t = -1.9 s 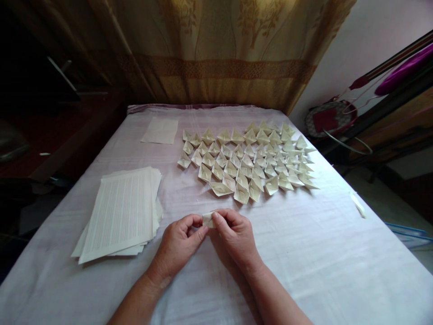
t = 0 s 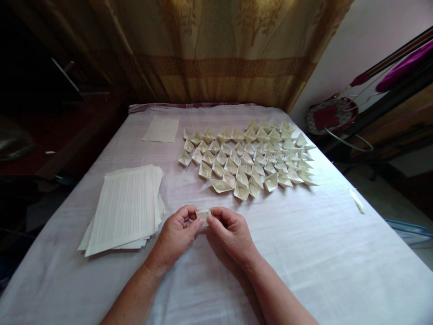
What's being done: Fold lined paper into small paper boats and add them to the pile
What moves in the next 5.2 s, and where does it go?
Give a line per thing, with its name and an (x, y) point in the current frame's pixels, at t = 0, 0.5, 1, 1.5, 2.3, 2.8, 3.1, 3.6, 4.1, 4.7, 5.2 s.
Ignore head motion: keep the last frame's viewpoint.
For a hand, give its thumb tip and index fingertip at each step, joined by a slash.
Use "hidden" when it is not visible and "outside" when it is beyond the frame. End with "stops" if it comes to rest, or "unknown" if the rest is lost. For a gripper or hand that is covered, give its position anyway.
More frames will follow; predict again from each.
small folded paper boat: (203, 217) (202, 216) (201, 220) (203, 230) (204, 222) (205, 215) (202, 216) (203, 221) (204, 226) (211, 227) (209, 233)
left hand: (207, 219)/(202, 218) (206, 222)/(201, 213) (206, 225)/(202, 218) (207, 223)/(200, 228) (204, 220)/(201, 224) (210, 224)/(205, 222) (210, 225)/(204, 219) (205, 218)/(202, 220) (207, 223)/(202, 221) (200, 226)/(197, 226) (198, 236)/(198, 231)
right hand: (209, 218)/(205, 218) (207, 220)/(205, 220) (207, 221)/(214, 235) (208, 221)/(210, 230) (208, 221)/(212, 231) (208, 222)/(208, 223) (206, 222)/(205, 221) (207, 225)/(208, 227) (208, 221)/(202, 217) (227, 225)/(221, 225) (224, 229)/(221, 232)

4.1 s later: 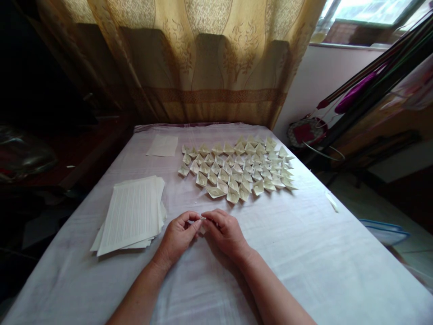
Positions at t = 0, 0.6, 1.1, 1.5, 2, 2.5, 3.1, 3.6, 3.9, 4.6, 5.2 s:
small folded paper boat: (202, 226) (208, 227) (207, 232) (210, 230) (205, 231) (206, 230) (204, 226) (204, 224) (205, 223) (202, 224) (206, 224)
left hand: (205, 221)/(201, 222) (199, 225)/(197, 226) (197, 235)/(197, 231) (206, 238)/(207, 236) (204, 239)/(206, 230) (206, 238)/(207, 230) (198, 225)/(196, 230) (194, 222)/(196, 225) (195, 222)/(195, 223) (188, 223)/(189, 226) (204, 251)/(205, 226)
right hand: (206, 221)/(201, 218) (222, 225)/(218, 226) (220, 229)/(217, 231) (221, 233)/(212, 225) (213, 238)/(208, 232) (210, 231)/(211, 232) (210, 219)/(213, 224) (210, 218)/(212, 222) (215, 218)/(211, 220) (216, 238)/(208, 228) (216, 240)/(208, 227)

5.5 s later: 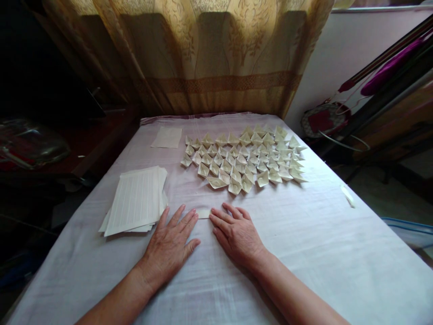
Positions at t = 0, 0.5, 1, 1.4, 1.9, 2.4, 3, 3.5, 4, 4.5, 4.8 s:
small folded paper boat: (203, 213) (206, 211) (210, 216) (206, 216) (209, 219) (209, 225) (207, 222) (210, 223) (212, 222) stops
left hand: (196, 239)/(199, 218) (198, 219)/(197, 215) (199, 218)/(201, 217) (195, 214)/(200, 213) (201, 220)/(204, 218) (201, 224)/(206, 222) (201, 222)/(204, 216) (203, 222)/(209, 220) (208, 221)/(210, 224) (208, 220)/(210, 224) (205, 222)/(210, 217)
right hand: (215, 229)/(208, 217) (225, 224)/(217, 216) (221, 217)/(216, 203) (218, 221)/(212, 211) (220, 217)/(214, 214) (216, 225)/(211, 215) (214, 222)/(210, 224) (215, 220)/(212, 223) (219, 221)/(213, 224) (217, 220)/(212, 223) (217, 218)/(212, 219)

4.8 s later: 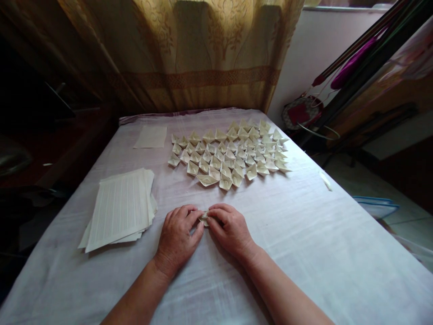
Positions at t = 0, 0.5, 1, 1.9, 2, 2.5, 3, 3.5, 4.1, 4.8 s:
left hand: (198, 223)/(203, 216) (204, 225)/(206, 226) (204, 226)/(206, 227) (205, 224)/(207, 221) (205, 223)/(208, 221) (208, 224)/(211, 221) (208, 228)/(211, 228) (203, 231)/(209, 231) (198, 223)/(203, 215) (198, 220)/(202, 216)
right hand: (211, 217)/(205, 218) (212, 219)/(209, 220) (213, 216)/(212, 221) (213, 218)/(212, 223) (213, 219)/(212, 223) (215, 217)/(212, 223) (216, 215)/(213, 219) (216, 215)/(213, 219) (218, 226)/(217, 221) (221, 227)/(217, 227)

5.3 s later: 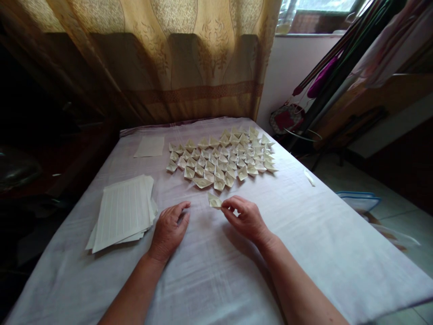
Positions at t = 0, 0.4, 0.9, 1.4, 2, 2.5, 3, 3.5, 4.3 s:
small folded paper boat: (214, 201) (285, 164) (280, 165) (276, 166) stops
right hand: (224, 208)/(222, 212) (291, 174)/(288, 173) (287, 172)/(284, 170) (284, 172)/(283, 167) (281, 177)/(280, 165) (267, 182)/(260, 171) (246, 191)/(234, 179) (242, 194)/(231, 184) (228, 198)/(217, 188)

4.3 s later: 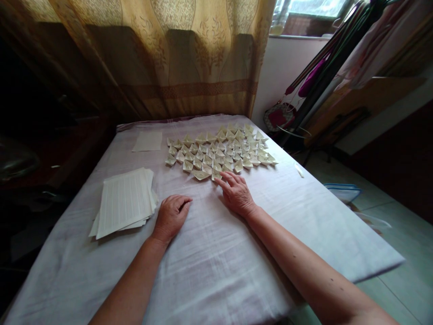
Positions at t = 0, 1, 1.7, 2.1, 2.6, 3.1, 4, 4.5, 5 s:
lined paper sheets: (124, 201) (124, 201) (124, 201) (124, 201) (124, 201) (124, 193) (125, 193) (116, 190) (106, 187)
left hand: (187, 203)/(191, 202) (188, 204)/(193, 203) (188, 204)/(192, 204) (188, 204)/(192, 203) (189, 204)/(192, 203) (151, 198)/(140, 189) (134, 204)/(132, 194) unknown
right hand: (225, 189)/(215, 180) (202, 176)/(200, 178) (201, 176)/(199, 177) (205, 182)/(204, 182) (222, 185)/(218, 185) (222, 185)/(218, 186) (179, 198)/(175, 196) (152, 182)/(149, 180) (140, 188)/(145, 187)

